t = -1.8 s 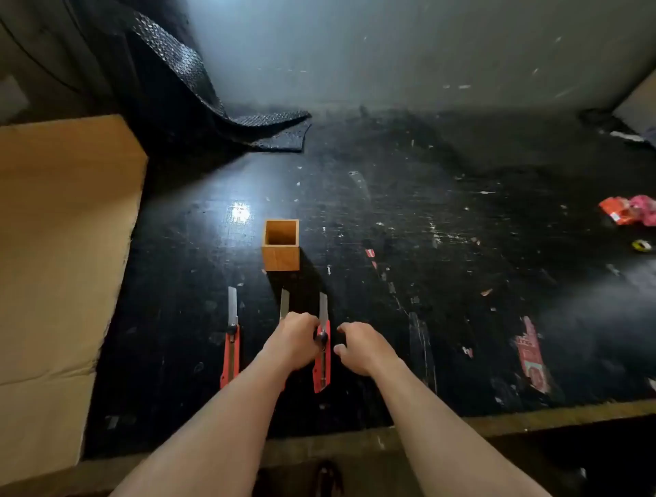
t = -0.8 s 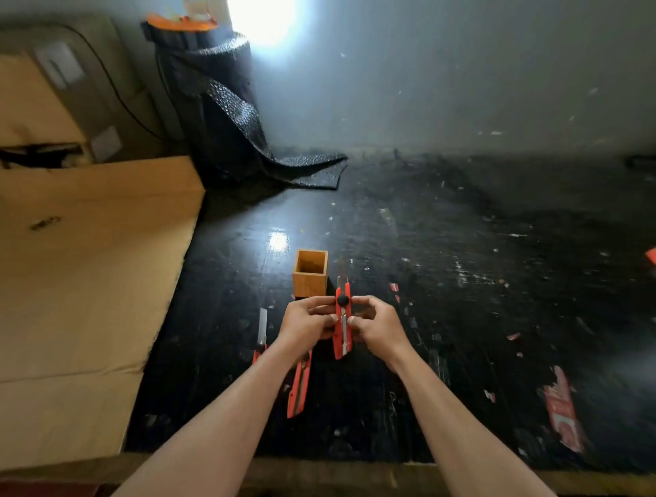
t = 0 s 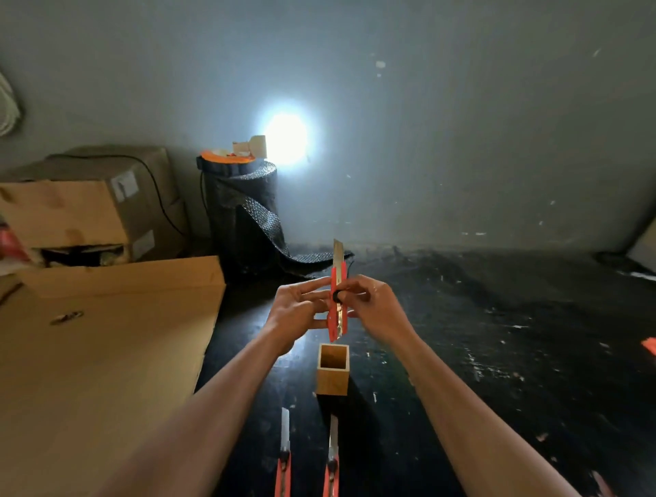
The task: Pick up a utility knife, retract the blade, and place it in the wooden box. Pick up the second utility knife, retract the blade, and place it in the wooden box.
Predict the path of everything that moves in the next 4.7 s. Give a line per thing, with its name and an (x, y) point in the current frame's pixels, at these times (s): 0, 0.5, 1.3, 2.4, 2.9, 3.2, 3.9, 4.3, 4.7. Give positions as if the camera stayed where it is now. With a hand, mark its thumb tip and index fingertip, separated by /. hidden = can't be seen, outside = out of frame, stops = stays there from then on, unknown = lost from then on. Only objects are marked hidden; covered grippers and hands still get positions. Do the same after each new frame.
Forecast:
red utility knife: (338, 299) (329, 286) (339, 280) (340, 289) (343, 306) (341, 332) (340, 349) stops
left hand: (329, 309)/(338, 284) (323, 292)/(325, 271) (331, 286)/(333, 264) (333, 300)/(335, 274) (328, 320)/(322, 306) (333, 361)/(316, 333) (331, 363)/(319, 341) (325, 404)/(321, 382) (323, 480)/(324, 467)
right hand: (341, 292)/(336, 287) (330, 307)/(327, 294) (340, 308)/(338, 290) (338, 305)/(345, 297) (344, 304)/(346, 298) (341, 324)/(345, 324) (349, 340)/(350, 332) (348, 389)/(348, 382) (339, 479)/(339, 461)

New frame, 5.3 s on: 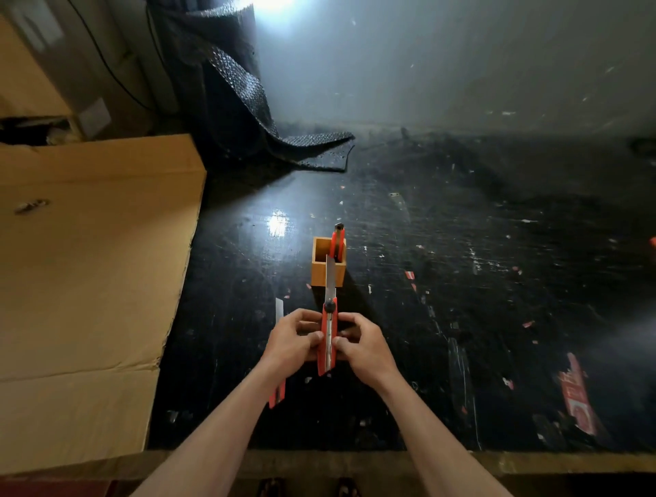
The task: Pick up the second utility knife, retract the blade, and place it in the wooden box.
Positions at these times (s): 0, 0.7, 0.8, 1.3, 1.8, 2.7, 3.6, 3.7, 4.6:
red utility knife: (329, 323) (331, 214) (332, 203) (329, 195) (325, 181) (332, 171) (325, 178) (329, 186) (326, 244)
left hand: (319, 335)/(324, 320) (321, 231)/(330, 197) (321, 222)/(331, 187) (324, 201)/(331, 163) (317, 191)/(323, 153) (322, 180)/(324, 142) (316, 189)/(320, 152) (318, 197)/(323, 159) (324, 260)/(319, 235)
right hand: (332, 336)/(331, 316) (338, 193)/(331, 173) (340, 187)/(333, 168) (333, 205)/(327, 193) (329, 221)/(319, 200) (331, 206)/(330, 189) (322, 206)/(327, 192) (326, 191)/(336, 175) (328, 227)/(328, 227)

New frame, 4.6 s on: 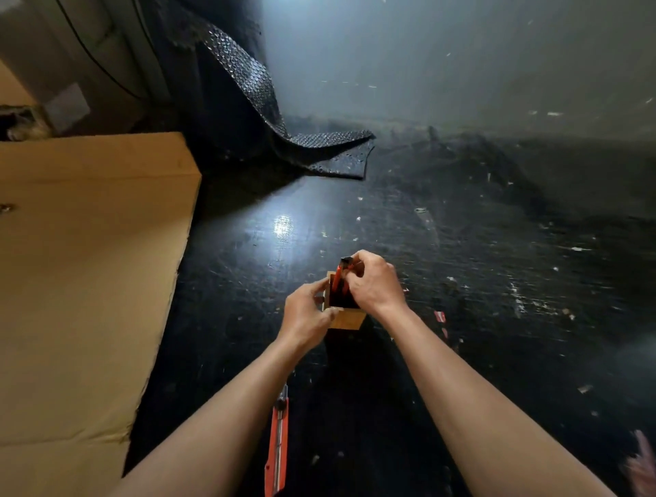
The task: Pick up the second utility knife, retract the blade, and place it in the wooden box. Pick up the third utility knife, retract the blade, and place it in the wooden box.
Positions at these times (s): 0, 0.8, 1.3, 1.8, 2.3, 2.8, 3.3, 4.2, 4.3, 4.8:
red utility knife: (341, 284) (359, 305) stops
red utility knife: (278, 432) (278, 432) (270, 441) (284, 436) (332, 363) (396, 301) (408, 288) (403, 291) (408, 289) (410, 274)
left hand: (340, 310)/(334, 275) (303, 357)/(296, 327) (269, 446)/(272, 422) (283, 441)/(291, 418) (324, 365)/(329, 334) (363, 299)/(374, 254) (374, 283)/(395, 237) (372, 277)/(390, 227) (375, 273)/(394, 225) (374, 260)/(396, 213)
right hand: (346, 269)/(347, 268) (317, 327)/(321, 316) (277, 445)/(276, 433) (290, 444)/(287, 417) (343, 375)/(339, 338) (396, 257)/(401, 207) (405, 229)/(393, 203) (400, 265)/(393, 235) (403, 261)/(398, 232) (399, 254)/(396, 220)

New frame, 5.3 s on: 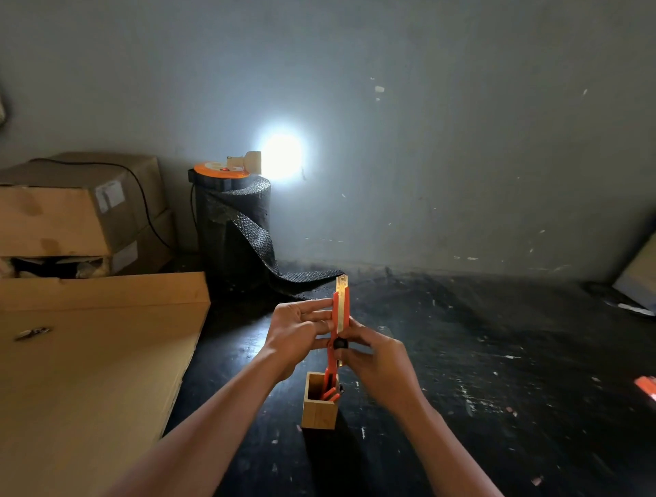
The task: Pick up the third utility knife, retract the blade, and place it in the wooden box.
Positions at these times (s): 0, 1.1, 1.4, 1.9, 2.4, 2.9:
red utility knife: (339, 324) (337, 315) (335, 315) (323, 319) (311, 353) (319, 363)
left hand: (332, 329)/(337, 305) (327, 320)/(330, 297) (325, 319)/(330, 296) (313, 322)/(319, 300) (299, 362)/(309, 336) (298, 378)/(296, 360)
right hand: (339, 349)/(336, 328) (332, 342)/(339, 328) (333, 343)/(339, 331) (325, 349)/(321, 335) (310, 357)/(324, 333) (322, 348)/(324, 346)

